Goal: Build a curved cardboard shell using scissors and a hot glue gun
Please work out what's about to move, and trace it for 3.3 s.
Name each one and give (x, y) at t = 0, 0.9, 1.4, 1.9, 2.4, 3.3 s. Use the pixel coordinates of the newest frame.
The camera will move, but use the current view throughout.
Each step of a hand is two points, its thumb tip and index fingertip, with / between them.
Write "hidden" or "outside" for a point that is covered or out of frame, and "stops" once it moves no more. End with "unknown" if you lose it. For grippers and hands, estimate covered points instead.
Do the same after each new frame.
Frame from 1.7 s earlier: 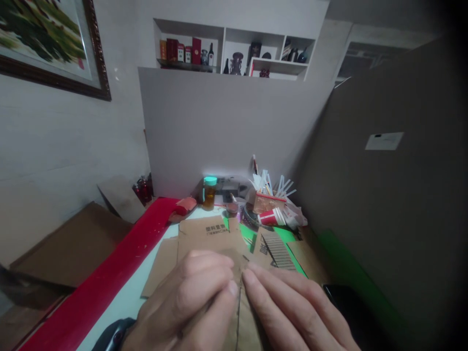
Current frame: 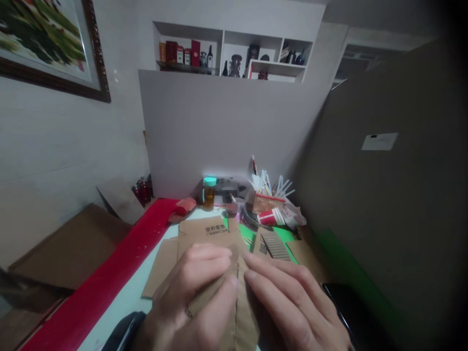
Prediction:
curved brown cardboard shell: (237, 306) (234, 282) (224, 305) (227, 306) (226, 307) (224, 310)
left hand: (219, 279)/(241, 273) (227, 271)/(247, 253) (231, 254)/(238, 259) (242, 266)/(243, 274) (240, 270)/(248, 269) (241, 268)/(247, 263)
right hand: (267, 292)/(247, 274) (253, 265)/(242, 251) (247, 272)/(238, 252) (244, 264)/(240, 263) (242, 263)/(238, 244) (318, 233)/(314, 272)

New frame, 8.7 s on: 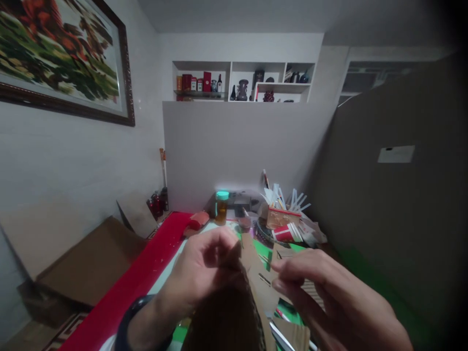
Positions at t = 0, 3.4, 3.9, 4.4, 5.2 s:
curved brown cardboard shell: (230, 310) (246, 306) (244, 307) (248, 314) (252, 318)
left hand: (250, 274)/(236, 268) (244, 266)/(244, 280) (244, 265)/(239, 285) (246, 278)/(239, 294) (257, 276)/(245, 302)

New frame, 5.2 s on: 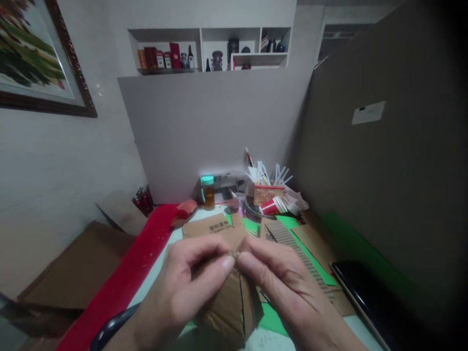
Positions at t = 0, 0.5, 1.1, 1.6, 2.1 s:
curved brown cardboard shell: (233, 297) (231, 290) (248, 260) (243, 263) (241, 257)
left hand: (236, 254)/(226, 282) (232, 242)/(224, 265) (247, 278)/(238, 226) (250, 297)/(234, 262) (249, 276)/(245, 237)
right hand: (237, 250)/(263, 281) (245, 237)/(263, 271) (270, 228)/(268, 258) (257, 235)/(273, 267) (265, 227)/(257, 244)

